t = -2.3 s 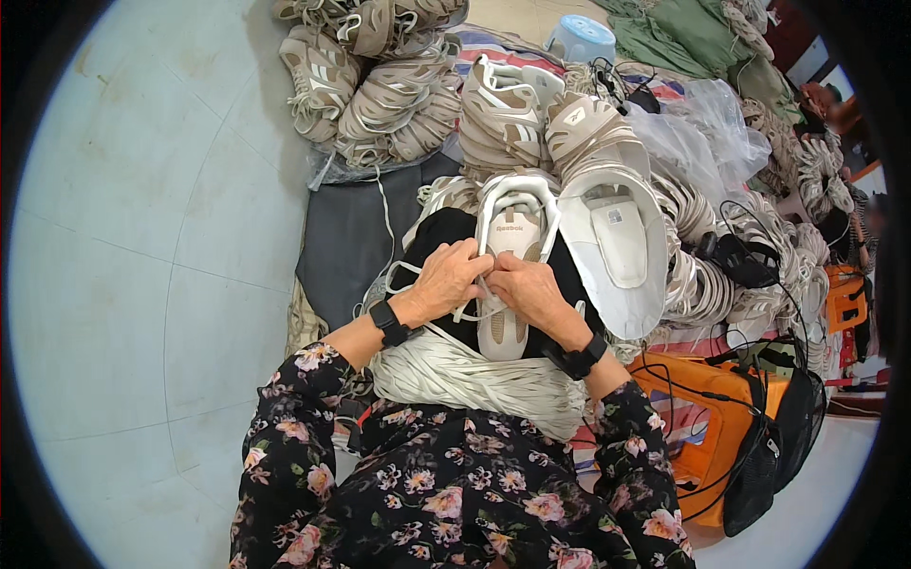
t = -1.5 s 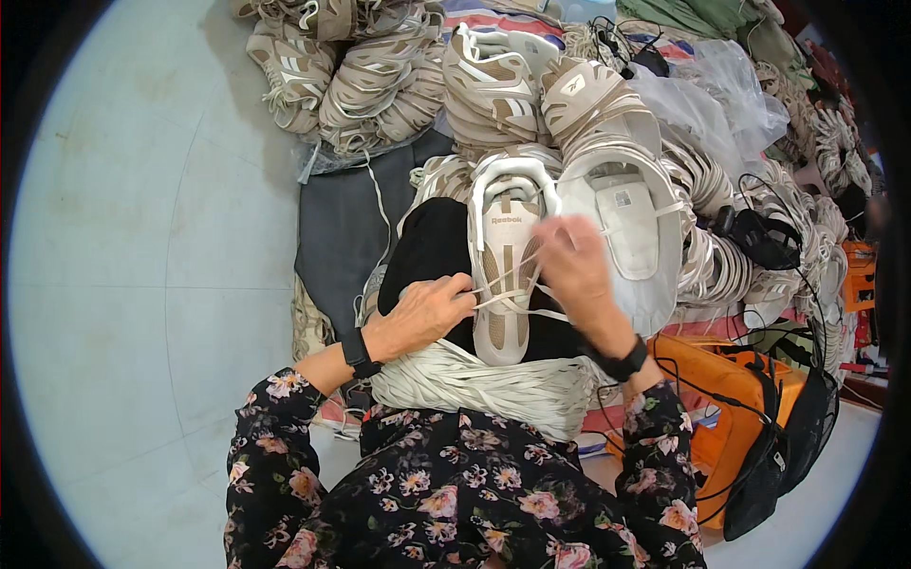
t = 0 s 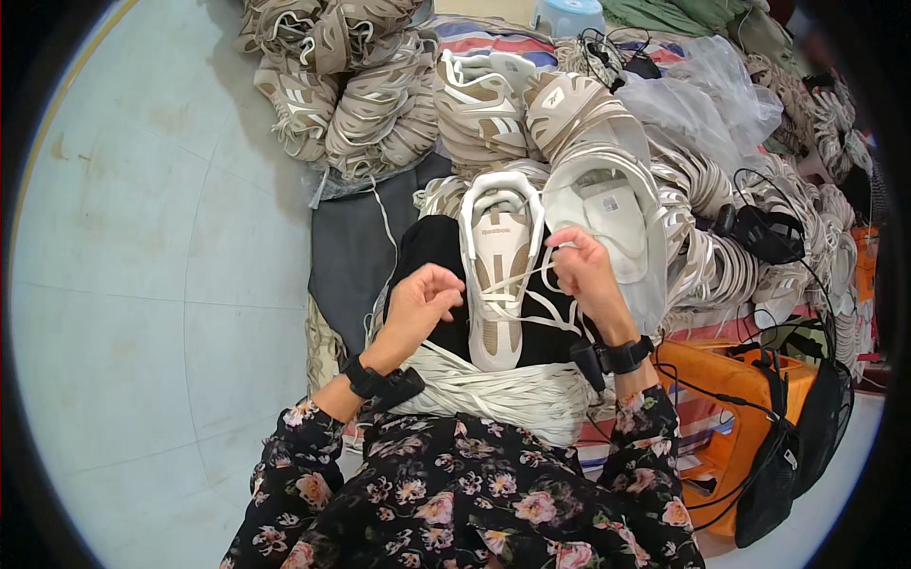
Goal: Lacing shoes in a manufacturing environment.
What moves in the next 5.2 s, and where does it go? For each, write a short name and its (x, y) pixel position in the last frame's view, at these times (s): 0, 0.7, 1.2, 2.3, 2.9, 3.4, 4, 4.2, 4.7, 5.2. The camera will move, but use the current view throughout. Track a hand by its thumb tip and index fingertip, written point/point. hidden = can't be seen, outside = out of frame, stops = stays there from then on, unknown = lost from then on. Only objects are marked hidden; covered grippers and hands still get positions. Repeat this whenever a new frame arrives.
white flat shoelace: (501, 290) (518, 289) (499, 289) (501, 288) (492, 288) (490, 289) (491, 290) (493, 292) (490, 294) (440, 375)
left hand: (457, 292)/(458, 282) (485, 275)/(487, 270) (318, 267)/(314, 255) (341, 245)/(335, 243) (451, 275)/(445, 257) (450, 276)/(438, 281) (401, 283)/(400, 272) (402, 274)/(400, 271) (199, 305)/(200, 302) (106, 351)/(103, 350)
right hand: (557, 254)/(549, 241) (533, 285)/(532, 263) (579, 266)/(585, 255) (557, 286)/(551, 259) (523, 285)/(518, 272) (514, 287)/(518, 283) (579, 292)/(574, 268) (581, 305)/(581, 287) (822, 253)/(824, 257) (879, 303)/(879, 288)

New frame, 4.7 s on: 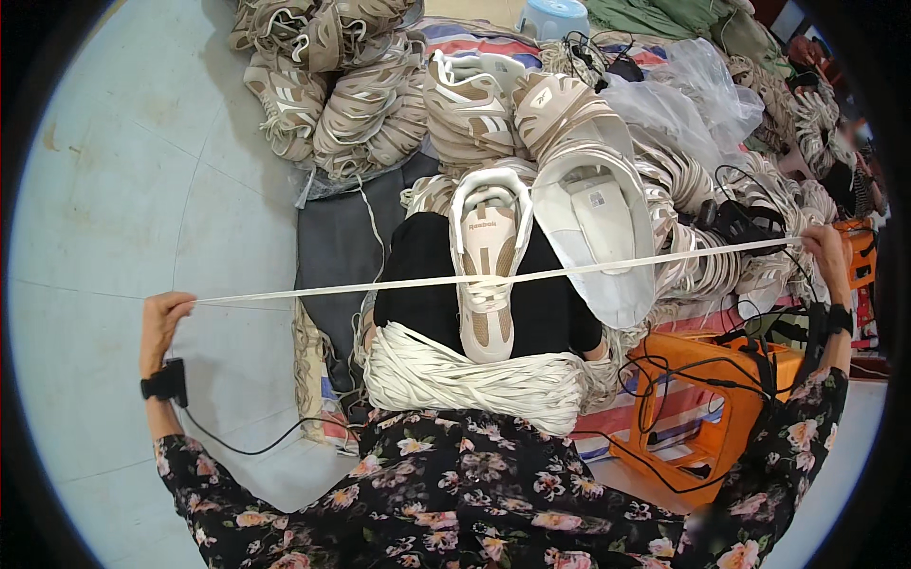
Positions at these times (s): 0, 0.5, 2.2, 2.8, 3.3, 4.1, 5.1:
white flat shoelace: (488, 282) (470, 338) (487, 288) (473, 290) (470, 288) (484, 287) (486, 283)
left hand: (188, 304)/(188, 301) (92, 353)/(89, 352) (442, 268)/(442, 267) (452, 287)/(454, 289) (451, 282)/(452, 282) (460, 287)/(451, 280) (448, 277)/(444, 297)
right hand: (803, 242)/(805, 245) (863, 285)/(861, 272) (527, 266)/(530, 269) (493, 283)/(490, 270) (486, 287)/(477, 268) (594, 196)/(598, 191) (589, 216)/(587, 195)

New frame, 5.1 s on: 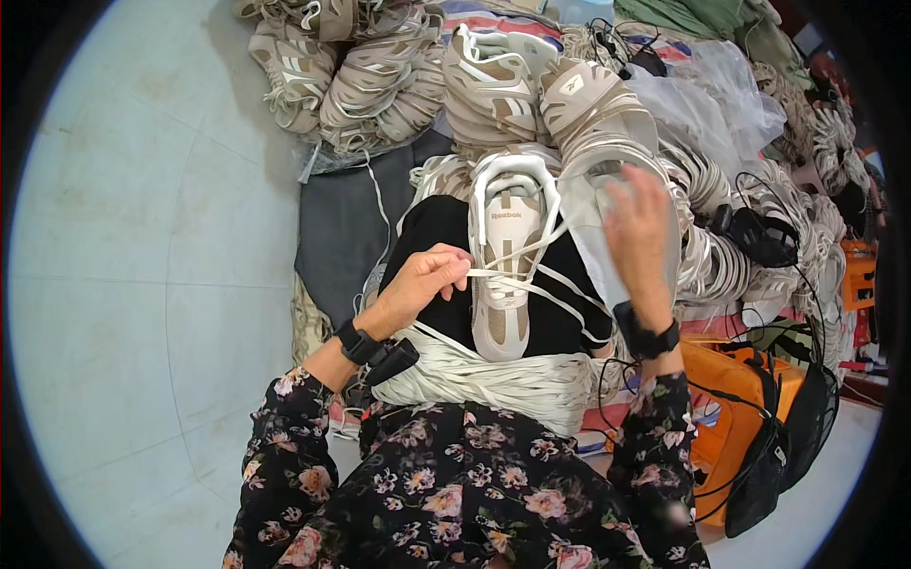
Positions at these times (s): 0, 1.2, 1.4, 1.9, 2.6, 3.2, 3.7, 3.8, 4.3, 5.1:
left hand: (466, 269)/(460, 289) (484, 268)/(465, 262) (488, 246)/(497, 226) (519, 258)/(522, 251) (297, 242)/(295, 225) (465, 249)/(462, 235) (459, 241)/(453, 230) (458, 241)/(452, 230) (320, 175)/(311, 170) (488, 257)/(486, 243)
right hand: (616, 215)/(617, 194) (518, 255)/(523, 251) (519, 249)/(524, 250) (544, 265)/(540, 236) (589, 235)/(601, 215) (535, 343)/(539, 334) (581, 289)/(590, 278) (585, 280)/(591, 271) (563, 269)/(567, 266) (528, 273)/(529, 266)

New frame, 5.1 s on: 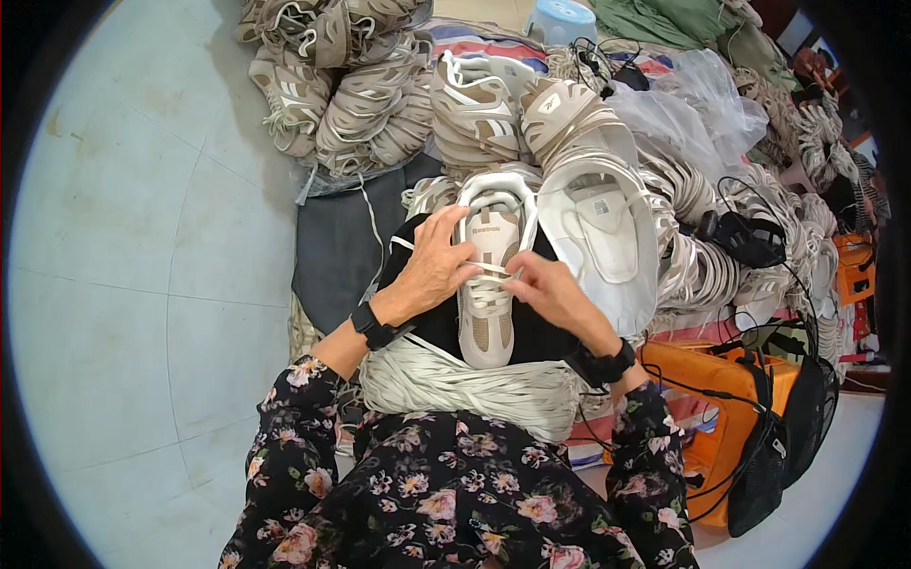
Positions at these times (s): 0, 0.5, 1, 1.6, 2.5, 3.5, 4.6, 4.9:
left hand: (475, 270)/(473, 256) (429, 264)/(426, 263) (286, 288)/(290, 293) (151, 350)/(150, 345) (469, 237)/(476, 237) (514, 253)/(516, 256) (515, 251)/(521, 254) (446, 252)/(452, 254)
right hand: (514, 284)/(515, 278) (561, 290)/(563, 288) (652, 254)/(647, 251) (835, 250)/(837, 243) (529, 276)/(525, 278) (529, 264)/(530, 265) (531, 268)/(534, 273) (501, 262)/(497, 250)

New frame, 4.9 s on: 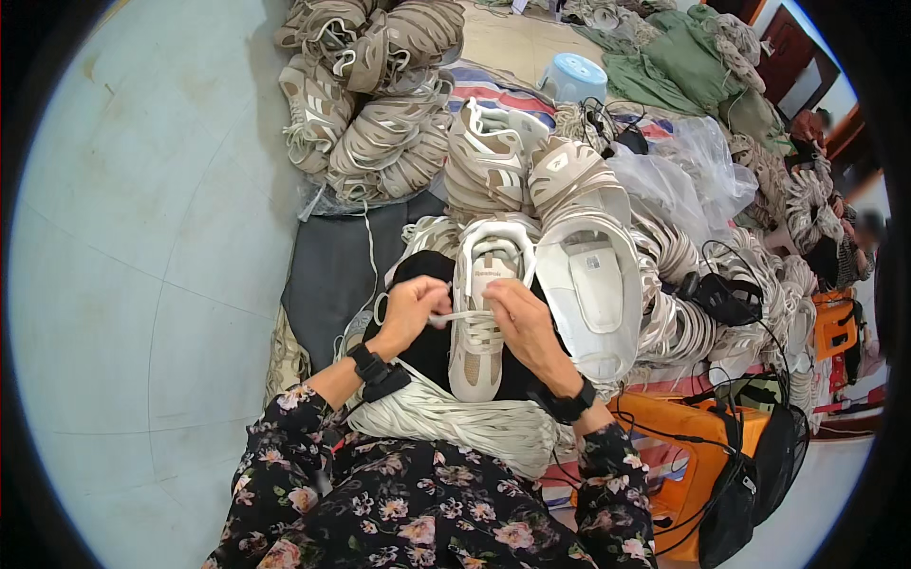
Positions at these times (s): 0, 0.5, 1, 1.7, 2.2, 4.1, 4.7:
white flat shoelace: (477, 319) (463, 329) (462, 333) (487, 325) (494, 329) (474, 326) (471, 326)
left hand: (442, 289)/(447, 292) (456, 312)/(455, 322) (452, 315)/(446, 312) (491, 313)/(495, 298) (497, 314)/(501, 304) (499, 272)/(500, 267) (501, 265)/(501, 262)
right hand: (495, 302)/(493, 292) (479, 314)/(472, 302) (470, 319)/(464, 308) (543, 288)/(543, 273) (521, 320)/(519, 292) (490, 310)/(489, 304) (480, 312)/(480, 303)

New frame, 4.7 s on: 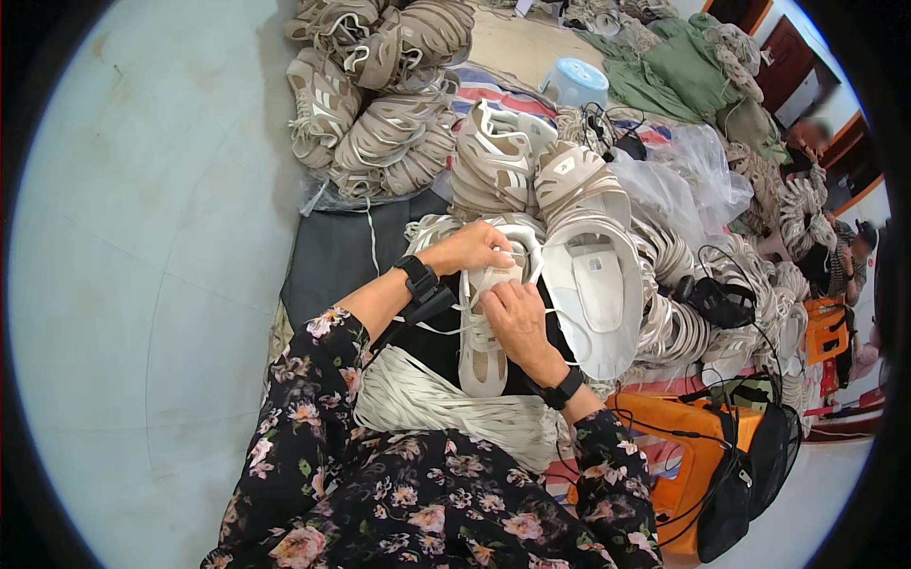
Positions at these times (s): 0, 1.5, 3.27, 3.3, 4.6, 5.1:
left hand: (509, 264)/(509, 261) (475, 299)/(474, 292) (477, 304)/(476, 302) (477, 304)/(476, 302) (478, 299)/(479, 287) (481, 299)/(481, 292)
right hand: (489, 309)/(489, 300) (472, 327)/(480, 332) (490, 339)/(498, 335) (496, 334)/(503, 329) (513, 306)/(516, 308) (521, 299)/(524, 300)

